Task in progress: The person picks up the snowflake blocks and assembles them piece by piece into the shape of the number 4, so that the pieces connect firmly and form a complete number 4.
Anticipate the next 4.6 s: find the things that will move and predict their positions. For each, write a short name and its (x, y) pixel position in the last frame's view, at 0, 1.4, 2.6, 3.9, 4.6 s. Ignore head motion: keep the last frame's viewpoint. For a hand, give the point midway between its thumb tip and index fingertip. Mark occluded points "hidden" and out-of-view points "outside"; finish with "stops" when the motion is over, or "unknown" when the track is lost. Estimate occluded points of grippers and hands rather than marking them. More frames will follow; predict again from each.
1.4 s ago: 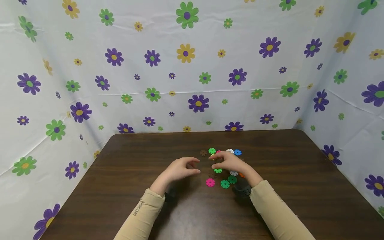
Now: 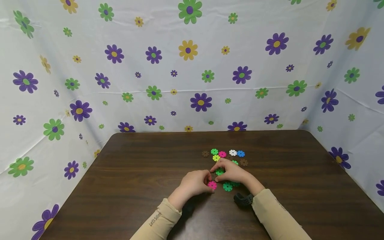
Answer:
pink snowflake block: (212, 185) (207, 178) (195, 149) (198, 151) (200, 151)
brown snowflake block: (214, 177) (215, 175) (213, 145) (205, 150) (206, 149)
left hand: (212, 189) (207, 178) (194, 149) (195, 152) (197, 151)
right hand: (213, 178) (215, 175) (213, 146) (207, 149) (207, 148)

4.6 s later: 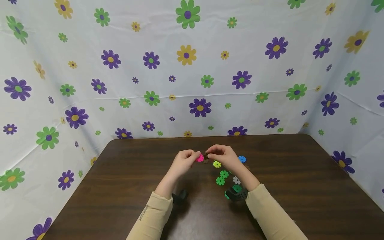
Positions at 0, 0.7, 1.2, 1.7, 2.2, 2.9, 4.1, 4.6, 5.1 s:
pink snowflake block: (200, 158) (201, 159) (201, 161) (200, 160) (200, 167) (197, 165) (195, 163) (195, 160) (192, 158)
brown snowflake block: (206, 156) (205, 156) (205, 157) (204, 158) hidden hidden (199, 157) (200, 154) (198, 154)
brown snowflake block: (206, 161) (206, 161) hidden hidden hidden hidden (211, 145) (207, 145) (204, 146)
left hand: (196, 159) (198, 160) (199, 161) (202, 158) (207, 162) (201, 159) (202, 157) stops
right hand: (207, 155) (206, 156) (206, 157) (205, 157) (203, 160) (202, 160) (212, 145) (208, 143) (206, 144)

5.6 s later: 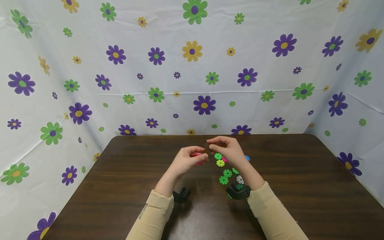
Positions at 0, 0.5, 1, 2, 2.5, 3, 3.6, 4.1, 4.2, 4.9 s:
right hand: (209, 145) (209, 145) (208, 145) (220, 159) (220, 164) stops

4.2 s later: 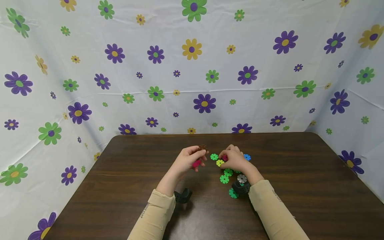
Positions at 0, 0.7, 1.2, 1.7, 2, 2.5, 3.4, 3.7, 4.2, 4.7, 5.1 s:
pink snowflake block: (196, 163) (197, 163) (197, 164) (198, 165) (197, 165) (197, 165) (197, 165) (200, 166) (200, 172) (197, 172) (196, 170)
brown snowflake block: (203, 149) (204, 148) (206, 151) (206, 152) (206, 153) (205, 153) (205, 154) (207, 154) (205, 157) (203, 156) (201, 155)
yellow snowflake block: (220, 163) (221, 162) (217, 154) (212, 144) (210, 145) (208, 146) (209, 147) (209, 148) (209, 151) (206, 149) (203, 148)
right hand: (219, 164) (220, 164) (217, 154) (214, 142) (212, 143) (211, 144) (210, 145) (210, 145) (209, 148) (211, 145) (210, 156)

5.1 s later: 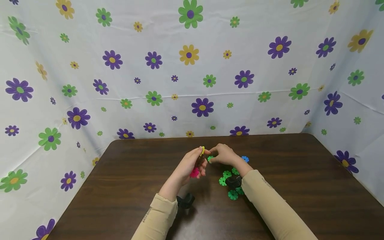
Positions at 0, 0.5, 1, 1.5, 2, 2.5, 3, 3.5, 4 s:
light green snowflake block: (211, 159) (211, 159) (213, 159) (213, 145) (212, 143) (209, 144) stops
right hand: (209, 159) (210, 161) (212, 158) (213, 143) (212, 140) (210, 141) stops

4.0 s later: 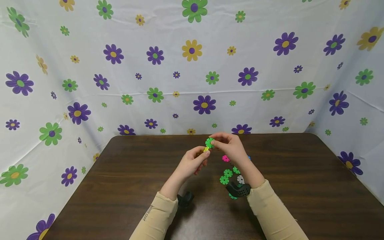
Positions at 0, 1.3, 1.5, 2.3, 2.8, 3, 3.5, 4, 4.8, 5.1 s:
light green snowflake block: (210, 143) (209, 145) (209, 145) (209, 146) (207, 147) (206, 146) (207, 147) (208, 149) (211, 151) (211, 150)
pink snowflake block: (226, 159) (226, 159) (226, 159) (226, 159) (226, 159) (226, 159) (227, 158) (227, 155) (220, 142) (218, 143)
right hand: (211, 141) (211, 142) (211, 143) (210, 144) (220, 147) (223, 154) (224, 158) (225, 153) (219, 139) (217, 140)

